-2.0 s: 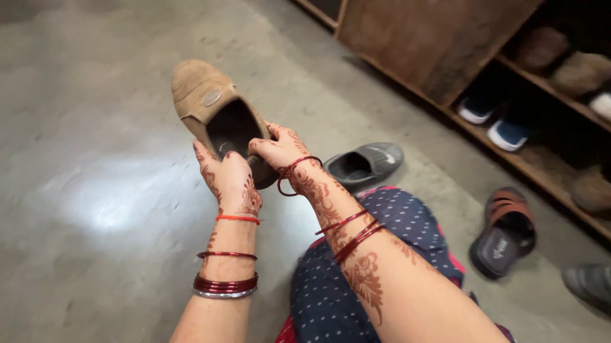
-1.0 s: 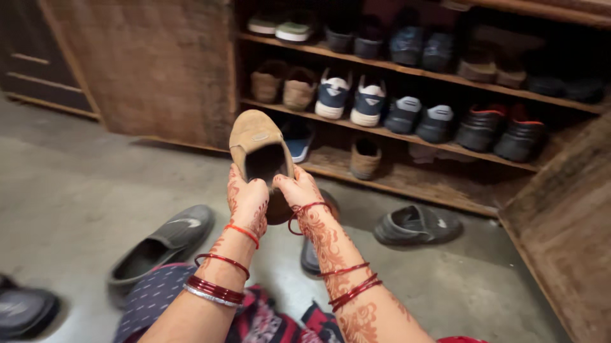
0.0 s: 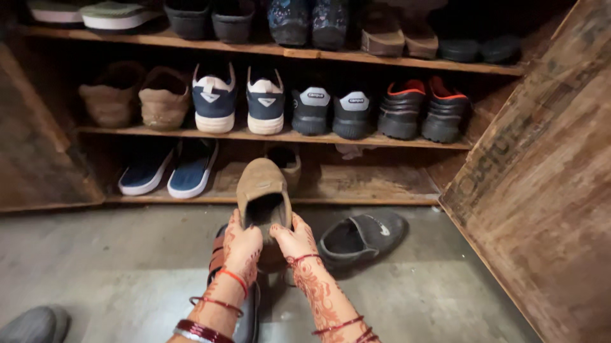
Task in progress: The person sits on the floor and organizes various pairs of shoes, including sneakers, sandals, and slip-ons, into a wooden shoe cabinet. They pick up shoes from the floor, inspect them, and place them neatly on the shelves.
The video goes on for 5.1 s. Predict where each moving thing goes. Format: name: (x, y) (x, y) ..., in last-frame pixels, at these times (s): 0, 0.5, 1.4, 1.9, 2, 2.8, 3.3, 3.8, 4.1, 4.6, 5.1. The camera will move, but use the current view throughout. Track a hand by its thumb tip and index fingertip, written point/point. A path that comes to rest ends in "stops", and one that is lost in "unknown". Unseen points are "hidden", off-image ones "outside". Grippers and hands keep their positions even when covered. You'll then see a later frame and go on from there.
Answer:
tan suede loafer: (264, 205) (247, 191) (241, 176) (242, 170) (241, 170) (241, 169) (240, 166) stops
tan suede loafer: (285, 164) (285, 164) (285, 164) (280, 168) (281, 170) (278, 172) (276, 171) stops
left hand: (253, 228)/(235, 209) (234, 211)/(220, 193) (248, 206)/(233, 172) (253, 193)/(229, 167) (251, 193)/(229, 169) (252, 190)/(225, 162) (250, 189)/(220, 158) (249, 190)/(221, 160) (250, 190)/(225, 163) (246, 186)/(224, 164) (245, 187)/(223, 163)
right hand: (274, 228)/(282, 213) (254, 211)/(266, 201) (247, 209)/(261, 180) (264, 188)/(282, 160) (267, 191)/(287, 165) (265, 192)/(282, 166) (263, 191)/(280, 163) (262, 192)/(280, 162) (263, 193)/(281, 164) (261, 192)/(281, 164) (261, 193)/(286, 161)

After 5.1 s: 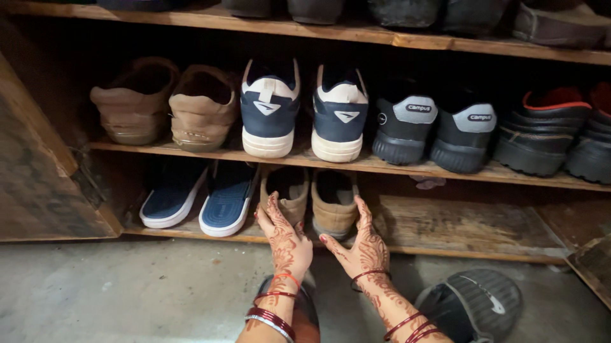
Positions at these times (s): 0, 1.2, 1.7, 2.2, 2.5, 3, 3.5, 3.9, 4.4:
left hand: (300, 226)/(272, 192) (284, 275)/(208, 248) unknown
right hand: (322, 238)/(362, 194) (304, 279)/(367, 227) outside/(89, 270) outside unknown

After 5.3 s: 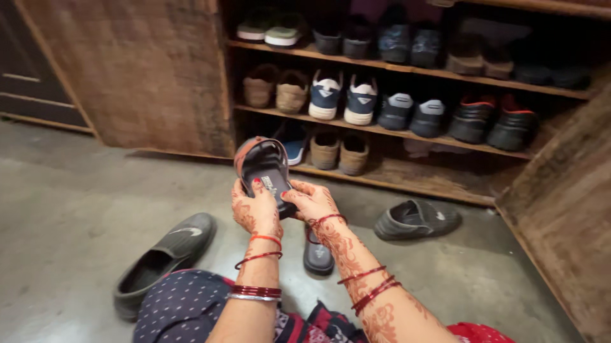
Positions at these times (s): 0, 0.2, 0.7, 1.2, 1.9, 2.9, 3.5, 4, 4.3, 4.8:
brown-strapped black sandal: (264, 174) (313, 175) (381, 184) (391, 181) (397, 173) (388, 164) stops
brown-strapped black sandal: (319, 250) (319, 250) (319, 250) (319, 250) (319, 250) (319, 250) (319, 250) (319, 250) (319, 250) (323, 228)
left hand: (257, 179)/(244, 177) (304, 180)/(287, 177) (372, 188)/(355, 184) (384, 188)/(368, 180) (398, 190)/(389, 169) (385, 183)/(370, 162) (383, 181)/(370, 166) (377, 195)/(373, 186) (355, 195)/(350, 178) (319, 220)/(301, 205)
right hand: (285, 195)/(289, 183) (328, 196)/(329, 186) (393, 209)/(394, 201) (401, 208)/(405, 200) (405, 195)/(409, 191) (383, 186)/(399, 169) (383, 185)/(399, 167) (387, 193)/(396, 184) (361, 208)/(369, 197) (329, 232)/(347, 220)

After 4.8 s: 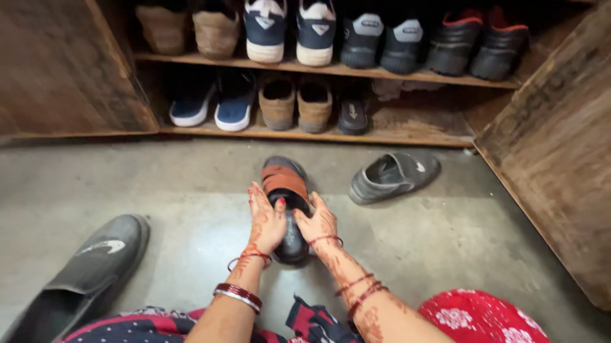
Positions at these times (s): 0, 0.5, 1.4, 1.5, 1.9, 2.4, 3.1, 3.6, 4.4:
brown-strapped black sandal: (287, 208) (282, 207) (285, 196) (288, 191) (323, 170) (370, 159) (388, 147) (389, 141) (391, 130)
left hand: (282, 200)/(254, 183) (270, 209)/(254, 200) (274, 201)/(270, 188) (278, 198)/(273, 186) (318, 172)/(313, 159) (363, 157)/(357, 145) (381, 142)/(375, 132) (381, 134)/(377, 124) (372, 114)/(366, 95)
right hand: (296, 212)/(316, 193) (293, 220)/(306, 200) (308, 212)/(317, 190) (312, 206)/(322, 185) (352, 184)/(362, 164) (400, 168)/(406, 149) (419, 150)/(419, 138) (415, 139)/(413, 144) (412, 118)/(411, 122)

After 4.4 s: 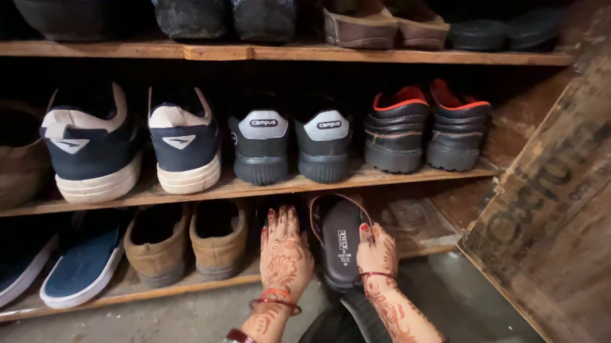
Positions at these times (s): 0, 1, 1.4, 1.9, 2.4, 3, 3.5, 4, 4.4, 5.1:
brown-strapped black sandal: (342, 238) (332, 221) (335, 224) (331, 223) (330, 222) (332, 209) stops
left hand: (304, 235)/(290, 207) (298, 257)/(286, 212) (305, 257)/(285, 213) (302, 256)/(284, 213) (303, 258)/(282, 216) (270, 296)/(223, 253) outside unknown
right hand: (365, 228)/(365, 231) (350, 200)/(353, 200) (353, 210)/(355, 214) (346, 208)/(349, 210) (351, 217)/(357, 220) (293, 264)/(329, 233) outside/(148, 282) outside unknown

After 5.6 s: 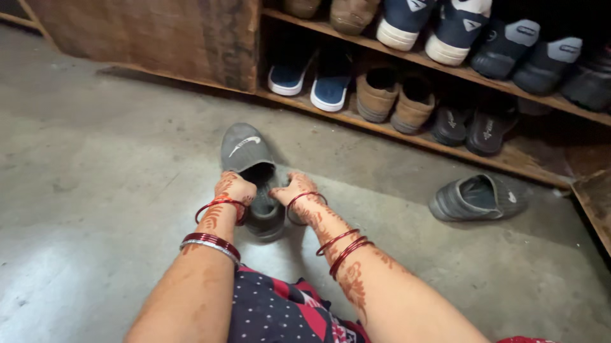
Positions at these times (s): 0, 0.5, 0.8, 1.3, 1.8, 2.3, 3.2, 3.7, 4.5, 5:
grey slip-on shoe: (252, 179) (305, 179) (366, 175) (492, 184) (558, 193) (579, 191) (564, 141) (554, 141) (563, 147) (563, 147)
left hand: (246, 190)/(230, 183) (288, 187)/(284, 188) (342, 179)/(336, 179) (454, 183)/(447, 182) (512, 189)/(492, 182) (553, 193)/(526, 173) (559, 161)/(557, 126) (541, 159)/(553, 131) (547, 165)/(554, 134) (532, 166)/(546, 130)
right hand: (272, 193)/(290, 176) (316, 186)/(323, 181) (368, 182)/(372, 178) (482, 187)/(486, 181) (565, 207)/(559, 203) (594, 211)/(592, 206) (561, 150)/(566, 147) (552, 148)/(556, 146) (574, 154)/(596, 164) (554, 167)/(586, 178)

